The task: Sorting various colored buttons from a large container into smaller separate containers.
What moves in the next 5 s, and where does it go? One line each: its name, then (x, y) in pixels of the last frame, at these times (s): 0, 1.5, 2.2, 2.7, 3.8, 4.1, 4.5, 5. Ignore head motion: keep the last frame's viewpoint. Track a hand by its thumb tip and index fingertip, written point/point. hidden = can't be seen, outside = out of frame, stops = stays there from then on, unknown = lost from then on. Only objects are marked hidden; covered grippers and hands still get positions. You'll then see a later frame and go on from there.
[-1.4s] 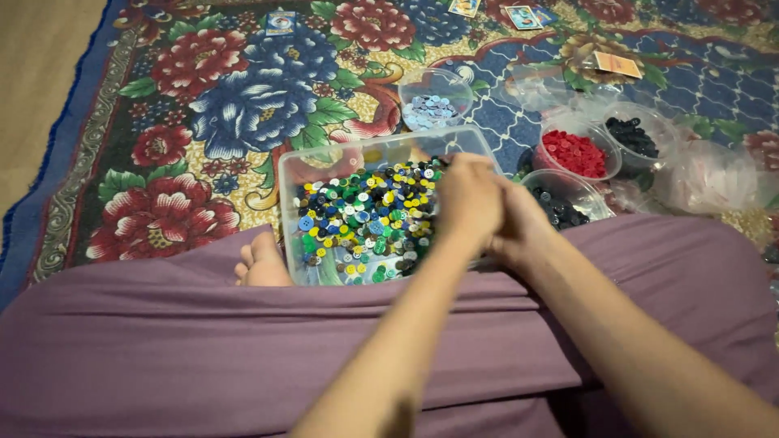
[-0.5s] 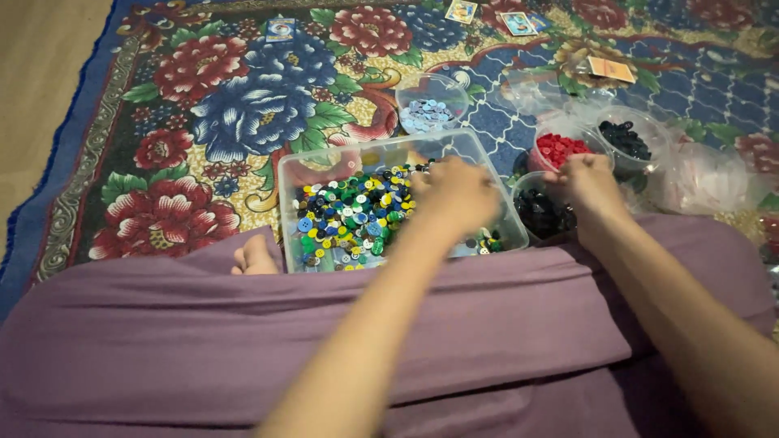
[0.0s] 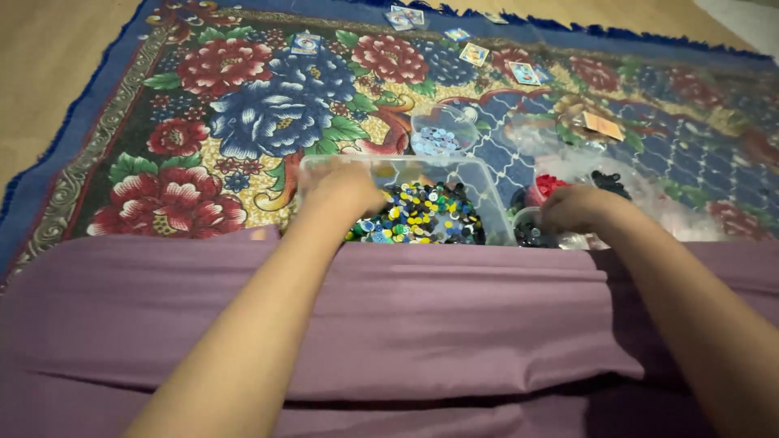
large clear plastic tub of mixed buttons: (404, 213) (406, 211) (410, 210) (414, 211) (427, 213) stops
left hand: (378, 191)/(351, 178) (338, 166)/(318, 172) (296, 121)/(324, 148) (330, 189)/(325, 167) (431, 239)/(423, 240) (430, 223)/(437, 221) (436, 236)/(439, 220) (437, 271)/(443, 264)
right hand: (543, 228)/(541, 219) (469, 256)/(469, 200) (466, 263)/(462, 210) (459, 255)/(466, 223) (452, 260)/(453, 261) (452, 254)/(448, 246) (452, 246)/(446, 232) (531, 225)/(540, 221)

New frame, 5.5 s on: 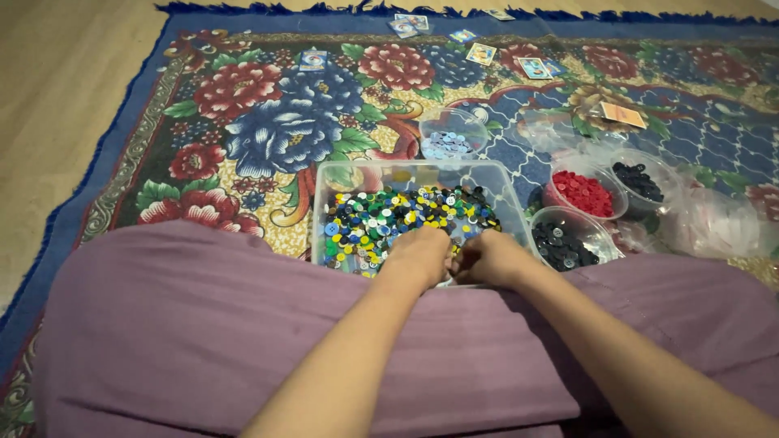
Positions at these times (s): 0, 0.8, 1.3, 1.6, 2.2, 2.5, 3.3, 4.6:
left hand: (441, 273)/(440, 265) (421, 247)/(433, 249) (427, 258)/(430, 260) (430, 259)/(430, 262) (379, 195)/(377, 196) (390, 219)/(391, 218) (355, 199)/(358, 207) (369, 219)/(374, 214)
right hand: (458, 282)/(457, 271) (447, 277)/(448, 266) (447, 255)/(443, 256) (441, 281)/(443, 269) (499, 208)/(490, 216) (460, 231)/(464, 250) (444, 204)/(430, 202) (411, 231)/(405, 223)

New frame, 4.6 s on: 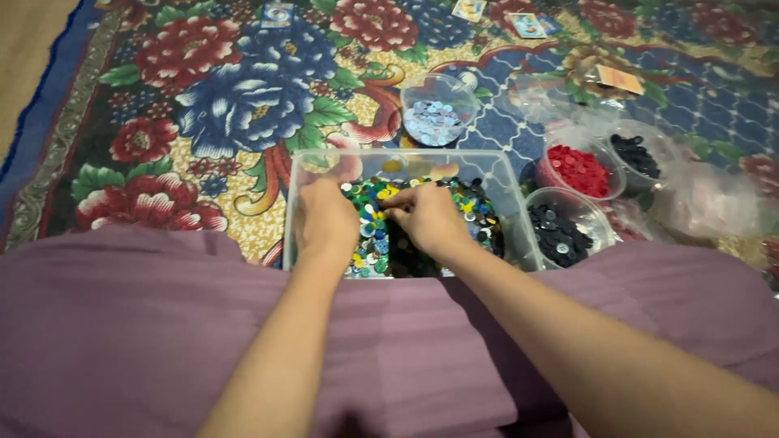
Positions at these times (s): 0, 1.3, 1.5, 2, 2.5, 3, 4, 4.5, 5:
handful of dark buttons: hidden (351, 200) hidden hidden hidden hidden (338, 211) hidden hidden
handful of dark buttons: hidden hidden (445, 212) (453, 218) (461, 223) (440, 215) hidden hidden hidden
left hand: (341, 202)/(347, 196) (345, 175)/(353, 181) (344, 177)/(347, 182) (329, 229)/(326, 216) (349, 222)/(345, 213) (367, 201)/(371, 208) (325, 192)/(333, 188) (358, 214)/(355, 210) (351, 191)/(356, 202)
right hand: (389, 215)/(383, 205) (428, 192)/(424, 205) (440, 185)/(440, 192) (413, 220)/(409, 213) (447, 189)/(444, 200) (435, 199)/(411, 199) (386, 229)/(380, 222) (446, 191)/(442, 205) (417, 204)/(417, 206)

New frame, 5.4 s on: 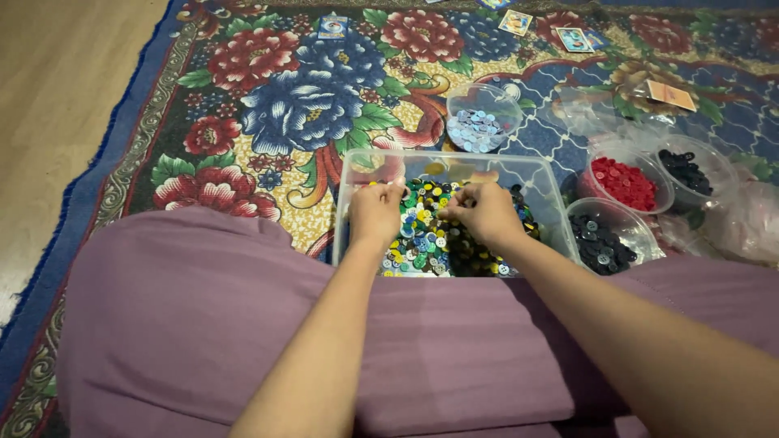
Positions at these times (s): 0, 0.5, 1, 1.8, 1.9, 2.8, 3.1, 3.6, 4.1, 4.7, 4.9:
left hand: (399, 184)/(402, 196) (516, 189)/(518, 191) (578, 162)/(660, 221) (425, 230)/(407, 205) (413, 229)/(387, 195) (413, 234)/(417, 227) (430, 238)/(434, 230) (435, 233)/(434, 234) (444, 246)/(440, 239) (452, 247)/(445, 237) (453, 246)/(447, 239)
right hand: (446, 211)/(451, 207) (563, 188)/(552, 190) (735, 181)/(649, 195) (515, 220)/(506, 201) (495, 228)/(495, 211) (465, 247)/(453, 232) (452, 262)/(448, 255) (449, 258)/(455, 252) (500, 209)/(490, 206) (477, 241)/(478, 234) (487, 229)/(484, 234)

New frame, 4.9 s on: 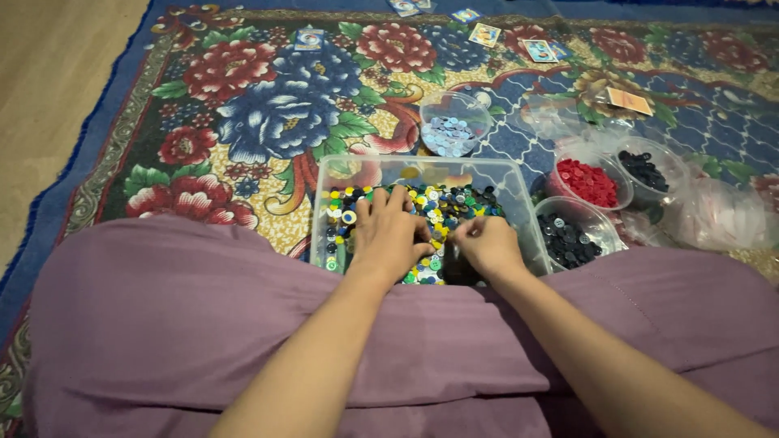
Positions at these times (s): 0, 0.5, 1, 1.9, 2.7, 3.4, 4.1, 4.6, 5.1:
left hand: (429, 250)/(423, 243) (425, 245)/(420, 238) (423, 217)/(417, 219) (449, 306)/(422, 262) (423, 278)/(422, 270) (428, 278)/(429, 271) (426, 238)/(424, 253) (428, 228)/(431, 232) (426, 240)/(421, 243)
right hand: (463, 233)/(460, 238) (478, 242)/(466, 241) (453, 253)/(449, 255) (456, 273)/(449, 272) (484, 200)/(481, 215) (459, 274)/(453, 271) (455, 248)/(450, 256) (436, 278)/(444, 271) (486, 209)/(489, 220)

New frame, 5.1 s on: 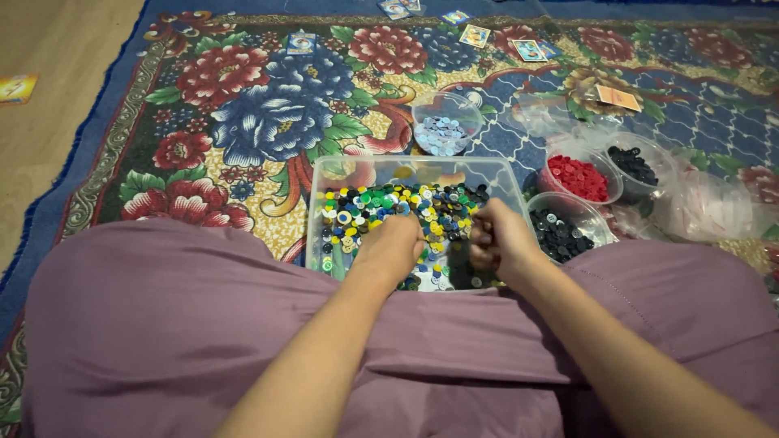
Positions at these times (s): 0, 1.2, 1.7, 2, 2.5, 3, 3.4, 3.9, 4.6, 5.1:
small bunch of black buttons: (486, 234) hidden hidden hidden (470, 248) (471, 248) hidden hidden hidden hidden
left hand: (419, 242)/(415, 245) (408, 276)/(409, 277) (424, 232)/(425, 236) (426, 223)/(426, 227) (425, 230)/(425, 232) (423, 228)/(417, 230) (448, 205)/(448, 216) (610, 181)/(580, 199) (381, 269)/(335, 231) (421, 254)/(407, 270)
right hand: (477, 209)/(481, 220) (447, 272)/(435, 268) (456, 230)/(452, 247) (454, 219)/(453, 233) (448, 225)/(442, 234) (453, 220)/(458, 234) (518, 198)/(524, 214) (606, 191)/(596, 190) (482, 242)/(471, 216) (447, 258)/(450, 268)

